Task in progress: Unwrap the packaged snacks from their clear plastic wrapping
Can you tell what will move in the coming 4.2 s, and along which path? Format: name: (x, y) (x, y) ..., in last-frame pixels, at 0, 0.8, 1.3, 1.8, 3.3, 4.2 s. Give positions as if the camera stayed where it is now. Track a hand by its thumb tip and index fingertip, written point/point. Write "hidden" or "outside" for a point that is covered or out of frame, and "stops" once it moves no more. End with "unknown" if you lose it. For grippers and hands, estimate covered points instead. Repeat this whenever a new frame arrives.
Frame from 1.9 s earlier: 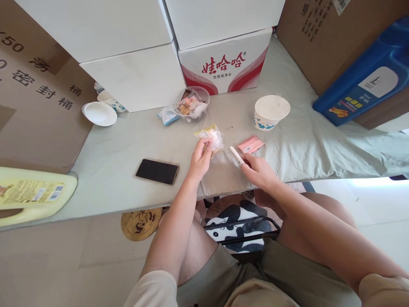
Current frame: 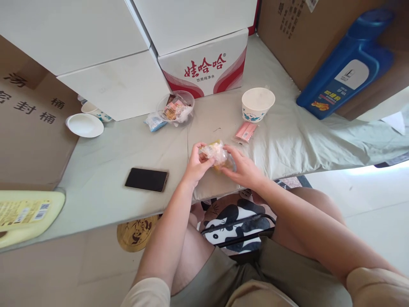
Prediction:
yellow snack packet: (214, 154) (216, 168) (214, 166) (217, 166) (214, 169) (214, 168)
large clear plastic wrap: (214, 153) (213, 161) (208, 159) (213, 158) (223, 155) (221, 154)
left hand: (216, 158)/(205, 146) (202, 160)/(198, 149) (197, 152)/(194, 156) (196, 153)/(194, 156) (204, 159)/(202, 161) (201, 155)/(199, 158)
right hand: (223, 167)/(221, 150) (231, 163)/(226, 148) (225, 172)/(218, 164) (240, 159)/(235, 155) (223, 171)/(217, 170) (224, 170)/(213, 162)

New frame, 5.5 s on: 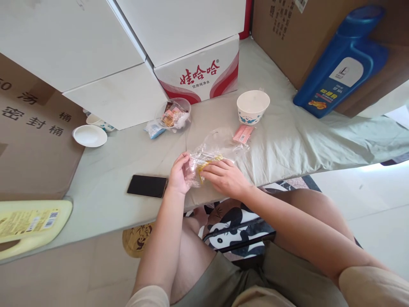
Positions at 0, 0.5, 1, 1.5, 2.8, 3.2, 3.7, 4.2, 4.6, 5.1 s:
large clear plastic wrap: (213, 153) (206, 161) (205, 166) (192, 171) (198, 174) (199, 171) (199, 171) (199, 171) (201, 170) (203, 167)
left hand: (190, 156)/(187, 160) (189, 154)/(187, 158) (198, 160)/(191, 166) (186, 155)/(184, 165) (203, 160)/(200, 163) (202, 159)/(199, 163) (202, 160)/(198, 163) (202, 160)/(199, 164) (201, 162)/(199, 163) (201, 158)/(198, 160)
right hand: (211, 177)/(198, 175) (217, 170)/(207, 161) (219, 171)/(210, 158) (211, 173)/(207, 160) (213, 177)/(210, 165) (216, 175)/(208, 160) (216, 175)/(207, 162) (215, 176)/(207, 163) (212, 174)/(210, 165) (217, 169)/(218, 165)

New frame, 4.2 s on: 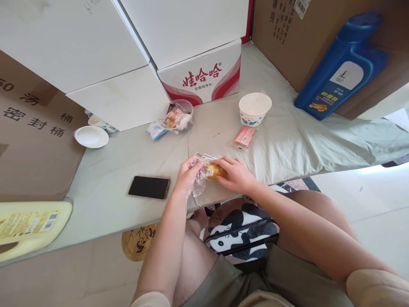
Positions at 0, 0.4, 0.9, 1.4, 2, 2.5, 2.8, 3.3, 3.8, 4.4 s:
yellow snack packet: (216, 171) (218, 169) (221, 164) (215, 165) (216, 163) (214, 166) (215, 161) (214, 165) (205, 166) (207, 164)
large clear plastic wrap: (202, 172) (204, 171) (206, 168) (198, 168) (199, 168) (201, 166) (200, 166) (202, 171) (195, 164) (199, 160)
left hand: (206, 161)/(202, 165) (205, 163)/(203, 164) (204, 159)/(201, 161) (191, 159)/(190, 163) (189, 159)/(187, 164) (188, 158)/(185, 164) (187, 157)/(186, 165) (194, 156)/(193, 170) (179, 153)/(180, 163) (187, 148)/(189, 158)
right hand: (218, 177)/(210, 164) (215, 175)/(213, 166) (220, 170)/(221, 166) (219, 174)/(216, 160) (221, 173)/(218, 160) (225, 165)/(218, 160) (221, 169)/(216, 168) (226, 171)/(218, 161) (216, 168)/(206, 154) (215, 171)/(211, 147)

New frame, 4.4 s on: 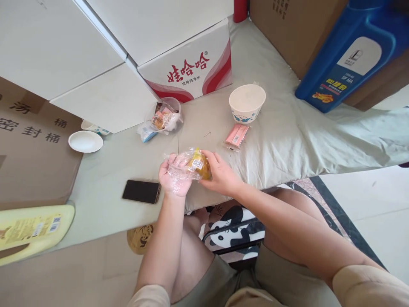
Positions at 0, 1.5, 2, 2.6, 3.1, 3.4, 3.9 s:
yellow snack packet: (201, 165) (248, 127) (204, 139) (160, 118) stops
large clear plastic wrap: (183, 167) (179, 159) (169, 166) (163, 166) (162, 164) (161, 163) (169, 163)
small crumpled plastic wrap: (173, 122) (173, 122) (173, 122) (173, 122) (167, 120) (165, 122) (244, 77)
left hand: (169, 156)/(172, 167) (182, 151)/(180, 163) (174, 159)/(173, 168) (164, 163)/(168, 170) (159, 160)/(164, 172) (159, 160)/(165, 172) (169, 161)/(171, 171)
right hand: (202, 178)/(197, 152) (256, 129)/(269, 105) (202, 139)/(204, 134) (179, 129)/(177, 125) (169, 128)/(175, 121) (170, 120)/(170, 119) (253, 78)/(251, 75)

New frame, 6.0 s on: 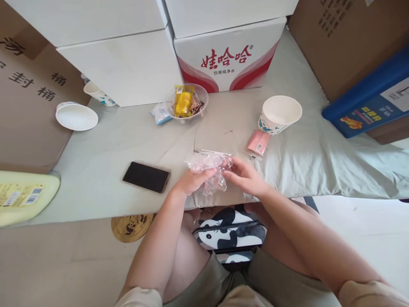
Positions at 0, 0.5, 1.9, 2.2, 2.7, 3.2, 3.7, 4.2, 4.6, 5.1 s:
large clear plastic wrap: (210, 169) (216, 156) (219, 168) (224, 175) (230, 176) (227, 176) (221, 165) (222, 162) (221, 174) (235, 180)
left hand: (216, 171)/(217, 170) (167, 143)/(183, 143) (210, 160)/(212, 157) (223, 165)/(231, 161) (214, 171)/(208, 152) (209, 163)/(203, 147) (194, 152)/(189, 147) (195, 152)/(193, 149) (192, 157)/(188, 162) (199, 148)/(194, 155)
right hand: (225, 171)/(225, 167) (245, 161)/(249, 162) (228, 173)/(231, 174) (246, 173)/(241, 175) (260, 159)/(257, 161) (253, 150)/(253, 154) (245, 150)/(254, 145) (248, 152)/(246, 151) (249, 165)/(256, 171) (286, 139)/(279, 143)

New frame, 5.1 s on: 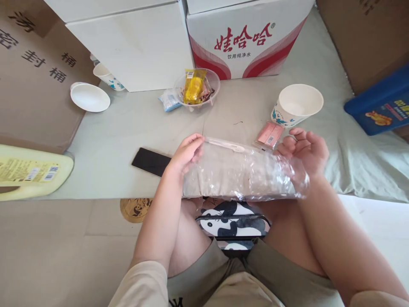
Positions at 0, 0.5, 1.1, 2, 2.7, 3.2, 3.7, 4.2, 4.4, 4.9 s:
large clear plastic wrap: (243, 171) (233, 182) (235, 153) (234, 155) (237, 158) (245, 155) (241, 151) (249, 156) (245, 150) (257, 134)
left hand: (207, 137)/(201, 144) (193, 123)/(218, 131) (227, 147)/(226, 143) (220, 143)/(215, 140) (232, 149)/(225, 144) (226, 146)/(221, 145) (231, 148)/(224, 138) (254, 147)/(251, 145) (243, 141)/(244, 141) (260, 130)/(246, 135)
right hand: (303, 130)/(294, 134) (235, 172)/(237, 173) (249, 150)/(247, 147) (249, 154)/(251, 139) (253, 145)/(252, 152) (262, 155)/(260, 152) (256, 153)/(258, 138) (261, 145)/(255, 147) (252, 153)/(251, 142) (270, 157)/(266, 151)

